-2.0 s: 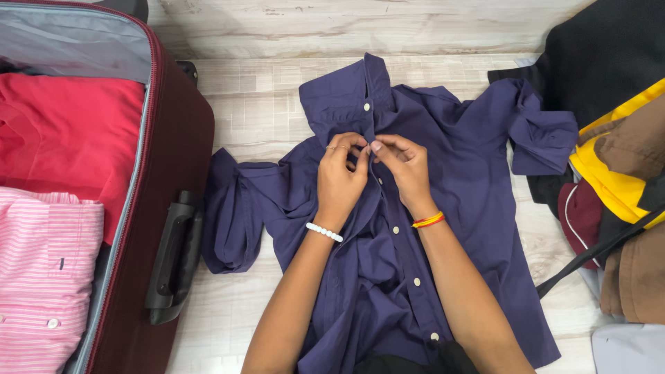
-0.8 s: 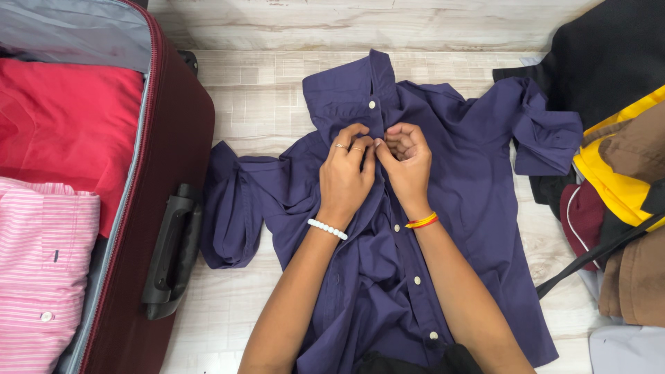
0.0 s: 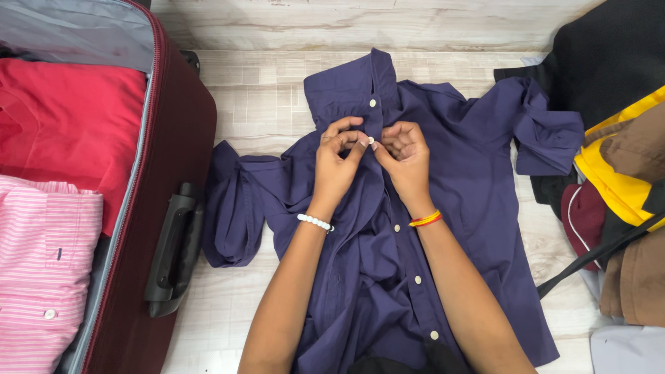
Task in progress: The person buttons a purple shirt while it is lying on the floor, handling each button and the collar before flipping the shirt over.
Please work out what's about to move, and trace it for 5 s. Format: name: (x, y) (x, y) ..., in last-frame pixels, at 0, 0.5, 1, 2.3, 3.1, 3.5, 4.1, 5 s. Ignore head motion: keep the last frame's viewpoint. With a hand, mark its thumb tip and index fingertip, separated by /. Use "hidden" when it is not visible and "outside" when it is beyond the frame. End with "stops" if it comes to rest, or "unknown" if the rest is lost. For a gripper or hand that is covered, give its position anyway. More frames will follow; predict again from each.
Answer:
left hand: (365, 142)/(367, 138) (350, 143)/(357, 125) (372, 183)/(365, 172) (375, 185)/(375, 176) (376, 185)/(375, 182) (364, 183)/(371, 177) (371, 184)/(371, 176) (377, 192)/(376, 184)
right hand: (375, 145)/(389, 133) (390, 176)/(389, 169) (390, 196)/(391, 190) (385, 180)/(387, 175) (384, 182)/(385, 177) stops

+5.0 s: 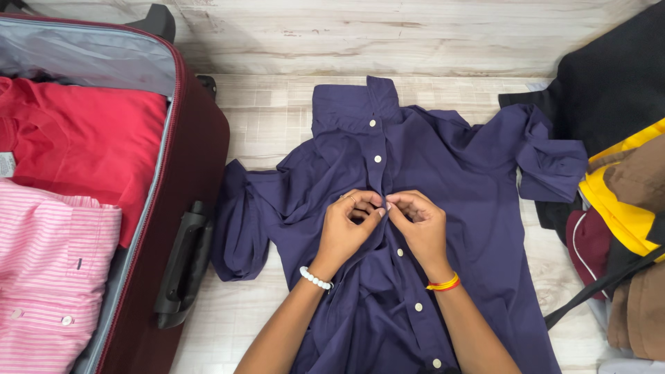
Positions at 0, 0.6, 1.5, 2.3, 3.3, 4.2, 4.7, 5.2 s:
purple button-up shirt: (395, 240) (394, 238) (395, 241) (394, 243) (396, 210) (396, 201) stops
left hand: (380, 211)/(380, 203) (377, 203)/(377, 199) (379, 206)/(378, 197) (377, 204)/(377, 203) (384, 213)/(372, 198) (390, 198)/(386, 185) (388, 194)/(385, 186) (387, 198)/(387, 191)
right hand: (390, 206)/(388, 197) (387, 204)/(386, 197) (392, 201)/(393, 197) (388, 210)/(387, 202) (398, 204)/(405, 199) (397, 200)/(399, 192) (397, 201)/(399, 194) (402, 196)/(403, 189)

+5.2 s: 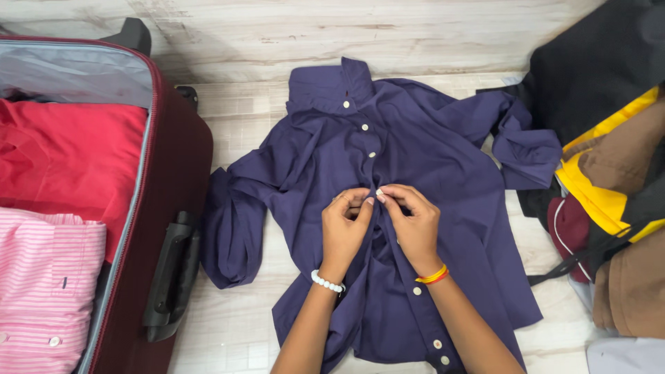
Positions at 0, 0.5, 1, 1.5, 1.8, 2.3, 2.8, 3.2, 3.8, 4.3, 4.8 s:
left hand: (370, 199)/(370, 191) (367, 199)/(369, 193) (355, 195)/(363, 191) (365, 196)/(365, 191) (368, 197)/(368, 194) (370, 202)/(367, 191) (370, 204)/(367, 195) (369, 203)/(366, 196) (368, 202)/(367, 195) (346, 197)/(351, 178) (332, 173)/(330, 151)
right hand: (384, 195)/(385, 189) (380, 199)/(382, 193) (374, 200)/(375, 193) (376, 197)/(375, 190) (379, 198)/(385, 192) (374, 203)/(382, 191) (381, 198)/(397, 194) (380, 197)/(399, 192) (380, 198)/(405, 191) (380, 190)/(386, 184) (414, 193)/(420, 162)

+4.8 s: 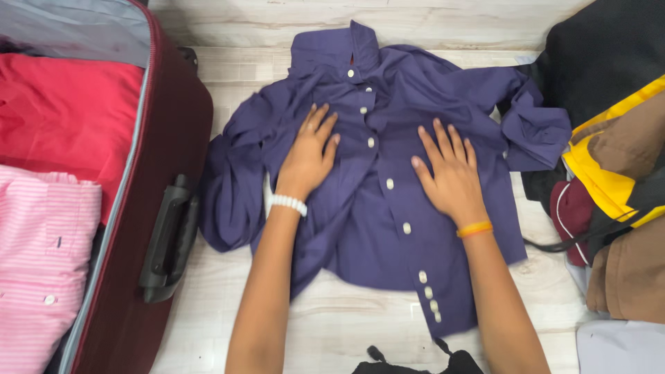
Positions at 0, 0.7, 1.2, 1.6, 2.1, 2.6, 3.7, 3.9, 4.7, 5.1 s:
purple button-up shirt: (378, 158) (376, 162) (373, 159) (370, 170) (371, 174) (367, 156) (378, 148) stops
left hand: (335, 137)/(334, 115) (309, 270)/(297, 264) (287, 249)/(283, 241) (322, 330)/(320, 317) (345, 198)/(346, 164) (365, 165)/(353, 150) (372, 159)/(372, 155) stops
right hand: (415, 161)/(423, 130) (360, 265)/(346, 251) (394, 261)/(381, 255) (397, 313)/(395, 302) (392, 208)/(392, 173) (373, 164)/(380, 154) (387, 153)/(389, 145) (378, 157)/(381, 149) stops

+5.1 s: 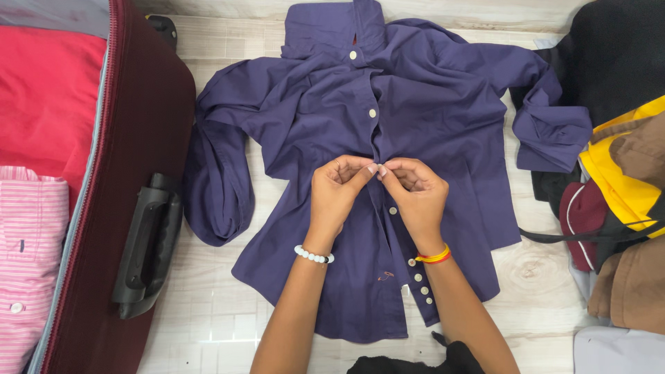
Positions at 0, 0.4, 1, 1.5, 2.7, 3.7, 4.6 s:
left hand: (372, 167)/(375, 162) (371, 166)/(374, 160) (369, 168)/(375, 159) (374, 168)/(374, 159) (375, 169)/(373, 158) (386, 176)/(381, 158) (387, 171)/(374, 151)
right hand: (385, 169)/(386, 162) (385, 170)/(384, 162) (383, 171)/(385, 166) (384, 170)/(387, 160) (388, 169)/(396, 170) (393, 166)/(415, 164) (391, 168)/(415, 164)

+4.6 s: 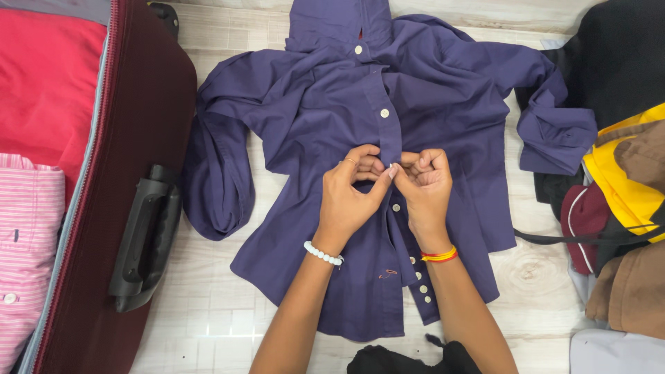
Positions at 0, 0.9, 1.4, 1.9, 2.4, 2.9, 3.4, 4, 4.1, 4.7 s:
purple button-up shirt: (387, 157) (384, 156) (381, 168) (388, 171) (389, 174) (383, 167) stops
left hand: (392, 170)/(379, 148) (364, 161)/(365, 142) (361, 167)/(356, 162) (397, 228)/(380, 212) (391, 226)/(381, 216) (374, 213)/(375, 208) (387, 211)/(388, 208) (380, 209)/(381, 199) stops
right hand: (395, 166)/(419, 163) (395, 160)/(401, 156) (409, 188)/(410, 175) (412, 222)/(415, 219) (402, 224)/(408, 220) (394, 219)/(396, 215) (397, 210)/(400, 204) (395, 212)/(393, 198) (393, 212)/(391, 197) (395, 212)/(394, 202)

